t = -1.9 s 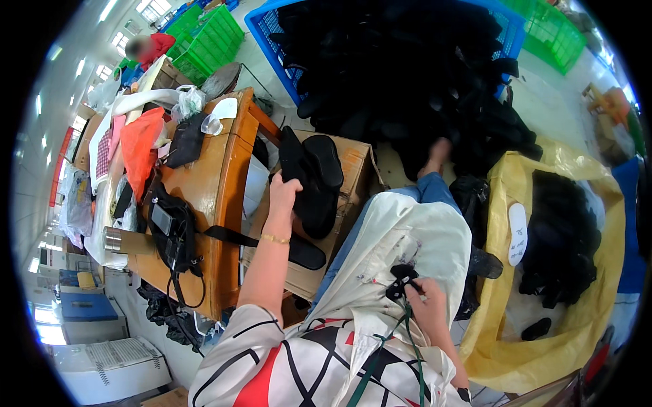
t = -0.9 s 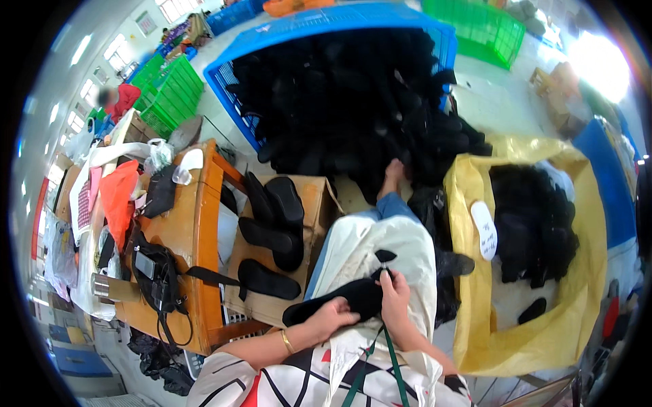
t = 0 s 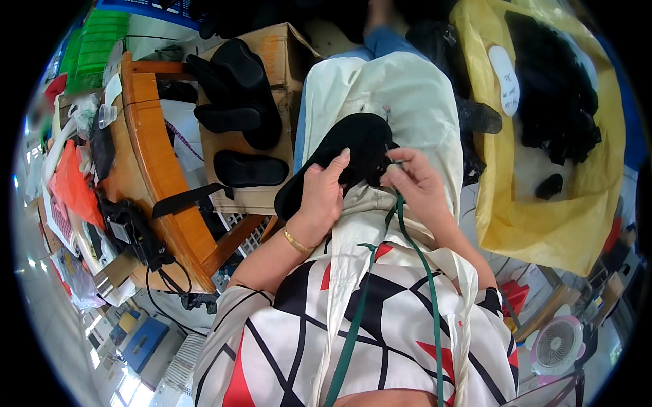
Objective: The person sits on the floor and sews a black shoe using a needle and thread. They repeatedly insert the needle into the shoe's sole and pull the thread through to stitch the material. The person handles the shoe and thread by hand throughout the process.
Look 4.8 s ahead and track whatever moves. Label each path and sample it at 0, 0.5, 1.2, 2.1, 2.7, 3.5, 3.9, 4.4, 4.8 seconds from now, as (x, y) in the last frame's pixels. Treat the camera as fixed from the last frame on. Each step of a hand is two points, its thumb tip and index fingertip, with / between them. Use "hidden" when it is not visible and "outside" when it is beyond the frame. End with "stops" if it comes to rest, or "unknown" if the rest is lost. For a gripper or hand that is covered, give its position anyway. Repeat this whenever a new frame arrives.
black shoe: (336, 161) (340, 161) (340, 159) (339, 161) (336, 162) (376, 135) stops
black fabric bow: (379, 169) (384, 172) hidden hidden hidden (386, 165) (369, 157) (376, 164) (376, 167)
sewing needle with black thread: (390, 163) (397, 173) (362, 160) (363, 160) (357, 151) (412, 156) (463, 157) (402, 162) (386, 169)
left hand: (347, 154)/(349, 152) (354, 152)/(354, 145) (353, 156)/(352, 148) (353, 156)/(355, 147) (358, 159)/(363, 159) (376, 166)/(385, 153) (379, 162)/(374, 167) (372, 159)/(376, 161) (371, 160)/(379, 163)
right hand: (391, 169)/(389, 159) (400, 184)/(400, 185) (373, 171)/(371, 169) (371, 172)/(371, 167) (364, 162)/(369, 156) (421, 147)/(416, 152) (481, 148)/(475, 151) (411, 171)/(406, 170) (399, 178)/(396, 171)

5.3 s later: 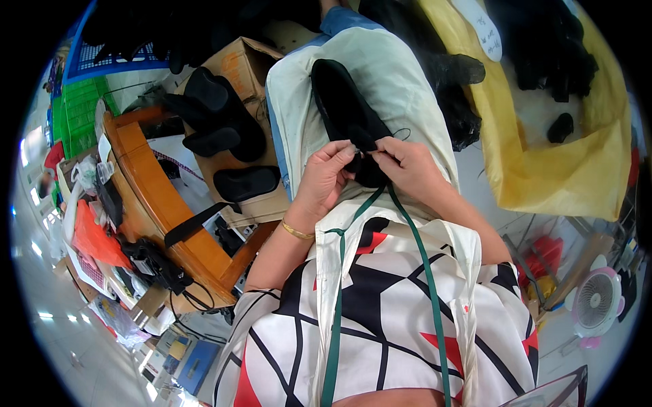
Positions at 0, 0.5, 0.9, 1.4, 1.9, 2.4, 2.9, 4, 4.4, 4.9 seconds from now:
black fabric bow: (359, 149) (373, 148) (375, 146) (377, 147) (371, 154) (340, 155) (342, 164) (356, 165) (353, 168) (353, 169)
sewing needle with black thread: (368, 153) hidden hidden hidden hidden hidden (349, 157) (383, 160) (355, 162) (354, 162)
left hand: (350, 148)/(354, 143) (367, 154)/(366, 146) (368, 152)/(367, 144) (370, 153)/(369, 147) (367, 161)/(366, 158) (342, 160)/(341, 153) (351, 168)/(350, 159) (343, 175)/(346, 167) stops
right hand: (379, 154)/(378, 152) (380, 156)/(380, 154) (387, 157)/(380, 151) (389, 159)/(384, 157) (374, 171)/(364, 149) (353, 145)/(351, 140) (357, 161)/(358, 155) (390, 170)/(392, 178) (367, 164)/(364, 160) (366, 163)/(361, 160)

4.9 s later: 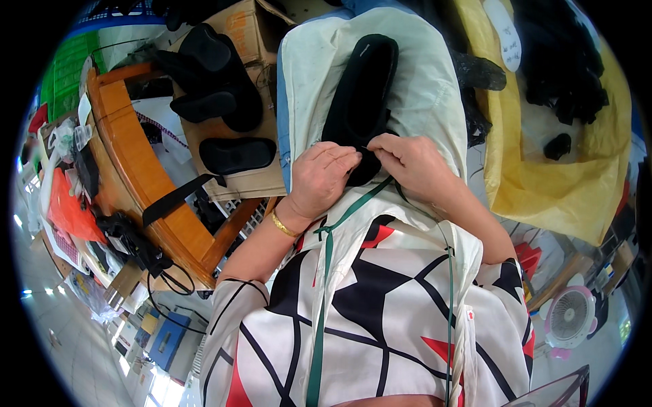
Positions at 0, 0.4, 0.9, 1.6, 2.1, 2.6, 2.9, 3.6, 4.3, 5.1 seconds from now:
sewing needle with black thread: (367, 149) (353, 142) (405, 120) (411, 115) (417, 110) (367, 141) (366, 152) (364, 149) (372, 119) (386, 60)
left hand: (350, 163)/(357, 158) (350, 164)/(358, 157) (354, 163)/(360, 154) (354, 171)/(364, 155) (358, 158)/(359, 150) (354, 156)/(354, 145) (352, 158)/(352, 147) (351, 159)/(351, 149) (348, 170)/(360, 157) (353, 161)/(353, 151)
right hand: (381, 152)/(375, 148) (366, 144)/(371, 135) (418, 115)/(411, 117) (354, 141)/(356, 135) (421, 71)/(415, 79) (381, 149)/(379, 144) (382, 161)/(377, 152) (374, 159)/(379, 154) (359, 144)/(361, 140) (399, 44)/(386, 60)

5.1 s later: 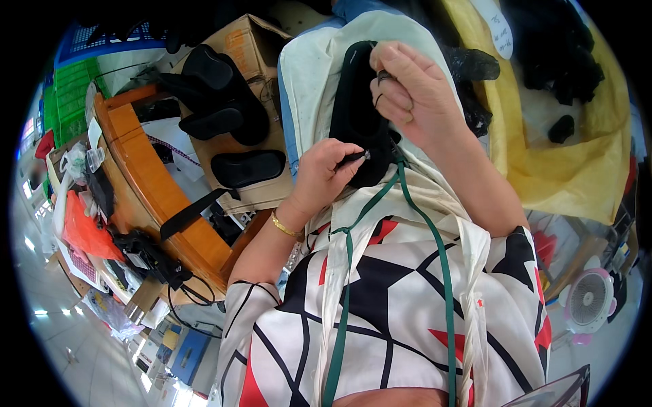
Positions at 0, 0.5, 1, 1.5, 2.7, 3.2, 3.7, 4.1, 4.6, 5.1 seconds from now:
black shoe: (359, 114) (359, 113) (358, 101) (330, 126) (331, 120) (339, 124) (334, 118) (333, 121) (336, 129) (335, 130)
black fabric bow: (367, 155) (362, 149) (365, 147) (382, 131) hidden hidden hidden hidden hidden hidden
sewing needle with black thread: (375, 63) (379, 95) (432, 92) (424, 84) (343, 54) (362, 108) (345, 115) (331, 120) (311, 111) (310, 109)
left hand: (359, 163)/(358, 153) (357, 152)/(347, 146) (334, 151)/(316, 148) (283, 84)/(289, 73) (291, 94)/(289, 106) (299, 93)/(293, 103) (337, 97)/(297, 97) (304, 95)/(290, 102) (295, 105)/(295, 112) (295, 104)/(295, 115)
right hand: (384, 46)/(375, 64) (394, 60)/(380, 74) (456, 49)/(442, 65) (431, 63)/(426, 60) (348, 36)/(341, 50) (362, 92)/(367, 98) (347, 168)/(341, 166) (342, 137)/(338, 127) (327, 115)/(325, 111) (323, 114)/(323, 109)

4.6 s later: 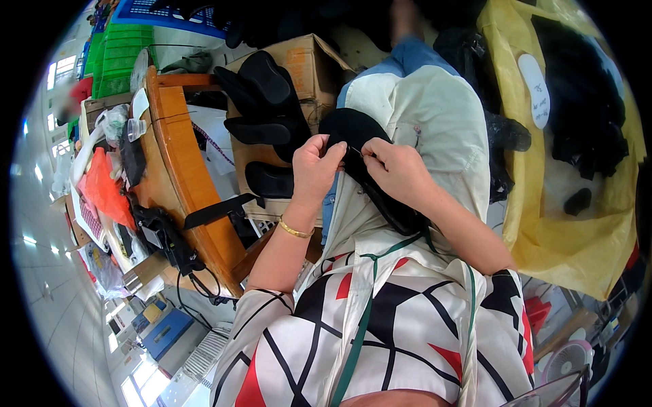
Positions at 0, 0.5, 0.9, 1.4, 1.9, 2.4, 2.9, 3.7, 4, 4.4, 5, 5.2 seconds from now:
black shoe: (375, 173) (373, 173) (375, 173) (374, 174) (376, 175) (379, 174) (380, 170) (380, 173) (379, 178) (384, 175) (380, 223) (385, 218)
sewing needle with black thread: (357, 151) (356, 148) (358, 149) (357, 149) (353, 137) hidden hidden (370, 115) (376, 132) (392, 102) (427, 188) (431, 198)
left hand: (344, 142)/(342, 147) (344, 141)/(341, 150) (342, 141)/(340, 150) (343, 140)/(342, 144) (347, 142)/(346, 149) (349, 142)/(344, 150) (349, 140)/(345, 149) (351, 152)/(353, 140) (360, 155)/(354, 143) (386, 134)/(387, 116) (403, 185)/(410, 184) (402, 181)/(405, 180)
right hand: (370, 158)/(369, 154) (367, 156)/(367, 151) (368, 154)/(367, 150) (364, 152)/(366, 148) (362, 140)/(362, 135) (390, 92)/(384, 109) (414, 131)/(411, 122) (375, 107)/(373, 120) (384, 123)/(384, 133) (411, 110)/(404, 132) (439, 183)/(431, 197) (445, 199)/(437, 215)

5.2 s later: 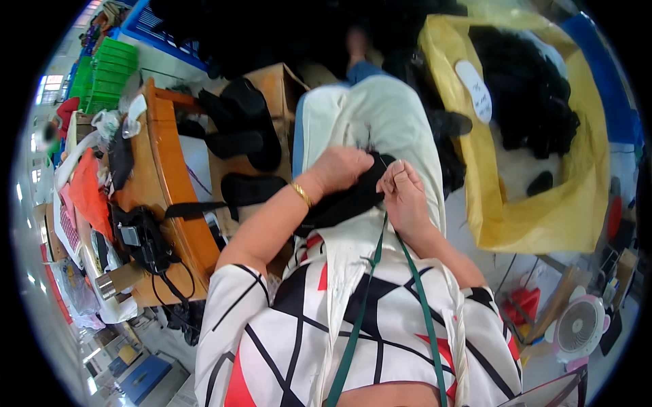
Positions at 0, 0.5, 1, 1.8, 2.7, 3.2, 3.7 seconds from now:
black shoe: (348, 197) (354, 192) (359, 187) (359, 187) (359, 187) (357, 184) (350, 180)
sewing needle with black thread: (384, 163) (360, 161) (369, 182) (364, 178) (360, 173) (386, 159) (401, 187)
left hand: (361, 170)/(363, 167) (366, 168)/(365, 160) (365, 171)/(365, 178) (359, 167)/(359, 174) (359, 175)/(357, 179) (360, 177)/(355, 173) (361, 169)/(348, 167)
right hand: (396, 161)/(392, 176) (403, 173)/(403, 176) (405, 194)/(401, 187) (411, 201)/(413, 205) (369, 172)/(370, 169) (390, 163)/(393, 161) (402, 198)/(404, 196)

